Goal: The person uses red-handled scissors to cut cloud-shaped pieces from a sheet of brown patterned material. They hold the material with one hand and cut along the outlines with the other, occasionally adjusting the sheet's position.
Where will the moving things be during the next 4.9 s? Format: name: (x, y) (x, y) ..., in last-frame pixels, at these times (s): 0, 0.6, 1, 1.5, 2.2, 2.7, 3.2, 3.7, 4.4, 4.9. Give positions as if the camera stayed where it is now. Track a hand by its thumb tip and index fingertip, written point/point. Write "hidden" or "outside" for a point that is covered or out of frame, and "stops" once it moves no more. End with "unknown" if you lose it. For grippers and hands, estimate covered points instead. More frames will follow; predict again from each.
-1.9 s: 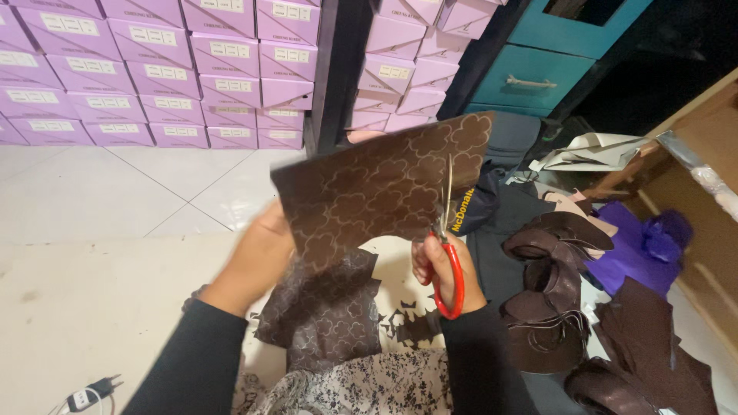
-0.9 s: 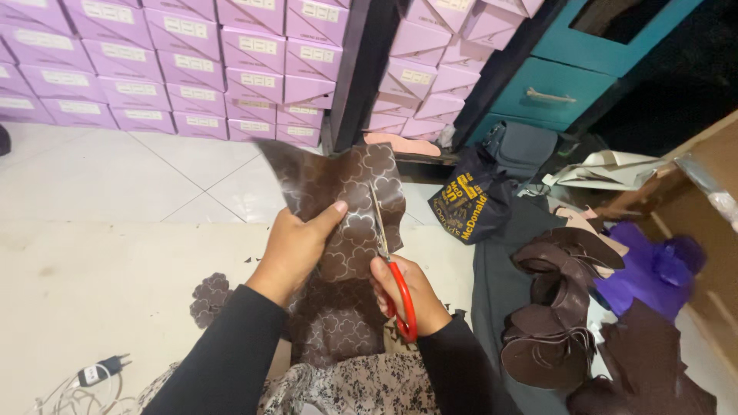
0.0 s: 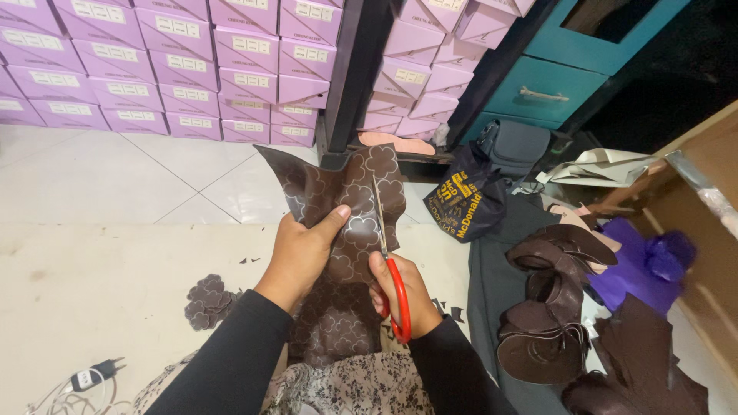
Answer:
brown sheet with cloud outlines: (343, 210) (340, 209) (348, 216) (345, 215) (351, 218) (350, 220) (358, 223) stops
left hand: (344, 209)/(345, 205) (342, 208)/(342, 207) (350, 219)/(351, 224) (346, 217)/(347, 216) (354, 222)/(355, 219) (350, 220)/(355, 214) (362, 226)/(363, 221) (360, 224)/(362, 218) (357, 222)/(359, 215) (358, 229)/(359, 231)
right hand: (375, 253)/(375, 281) (373, 255)/(378, 283) (380, 256)/(372, 278) (379, 257)/(383, 283) (386, 255)/(371, 277) (380, 279)/(373, 281) (383, 262)/(365, 265) (378, 260)/(364, 264) (382, 263)/(370, 266) (389, 270)/(382, 278)

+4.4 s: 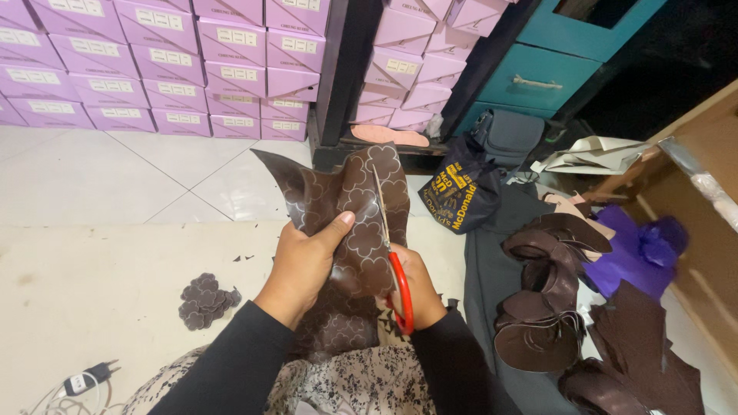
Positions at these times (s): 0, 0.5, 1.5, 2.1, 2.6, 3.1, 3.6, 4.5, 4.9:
left hand: (349, 216)/(350, 209) (349, 223)/(351, 225) (351, 225)/(354, 223) (348, 224)/(351, 221) (349, 223)/(353, 225) (343, 221)/(347, 217) (341, 218)/(348, 213) (348, 220)/(349, 222) (347, 219)/(349, 224)
right hand: (375, 257)/(363, 261) (383, 264)/(376, 272) (383, 265)/(368, 266) (377, 269)/(372, 272) (379, 265)/(377, 274) (376, 269)/(370, 275) (375, 265)/(375, 275) stops

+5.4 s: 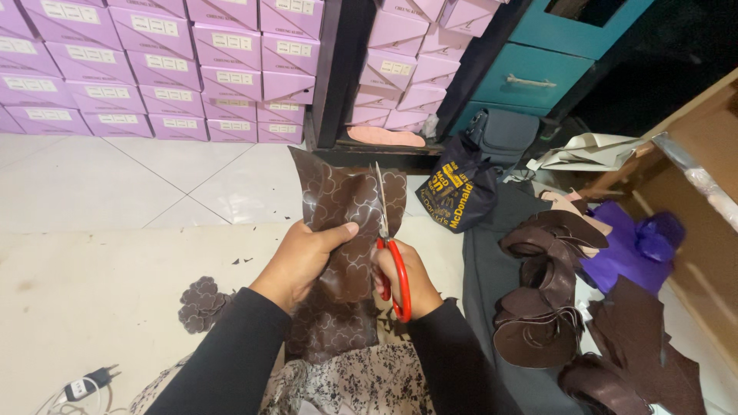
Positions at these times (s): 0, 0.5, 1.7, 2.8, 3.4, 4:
red-handled scissors: (386, 240) (399, 238) (378, 262) (364, 288) (366, 269) (365, 270)
brown sheet with cloud outlines: (348, 222) (340, 210) (326, 257) (304, 301) (313, 297) (305, 299)
left hand: (352, 227)/(359, 228) (305, 196)/(322, 192) (336, 215)/(332, 221) (326, 238)/(332, 246) (330, 225)/(333, 228) (326, 227)/(328, 229)
right hand: (377, 254)/(375, 263) (388, 251)/(391, 267) (367, 277)/(375, 287) (360, 318)/(356, 308) (351, 277)/(338, 275) (352, 278)/(354, 292)

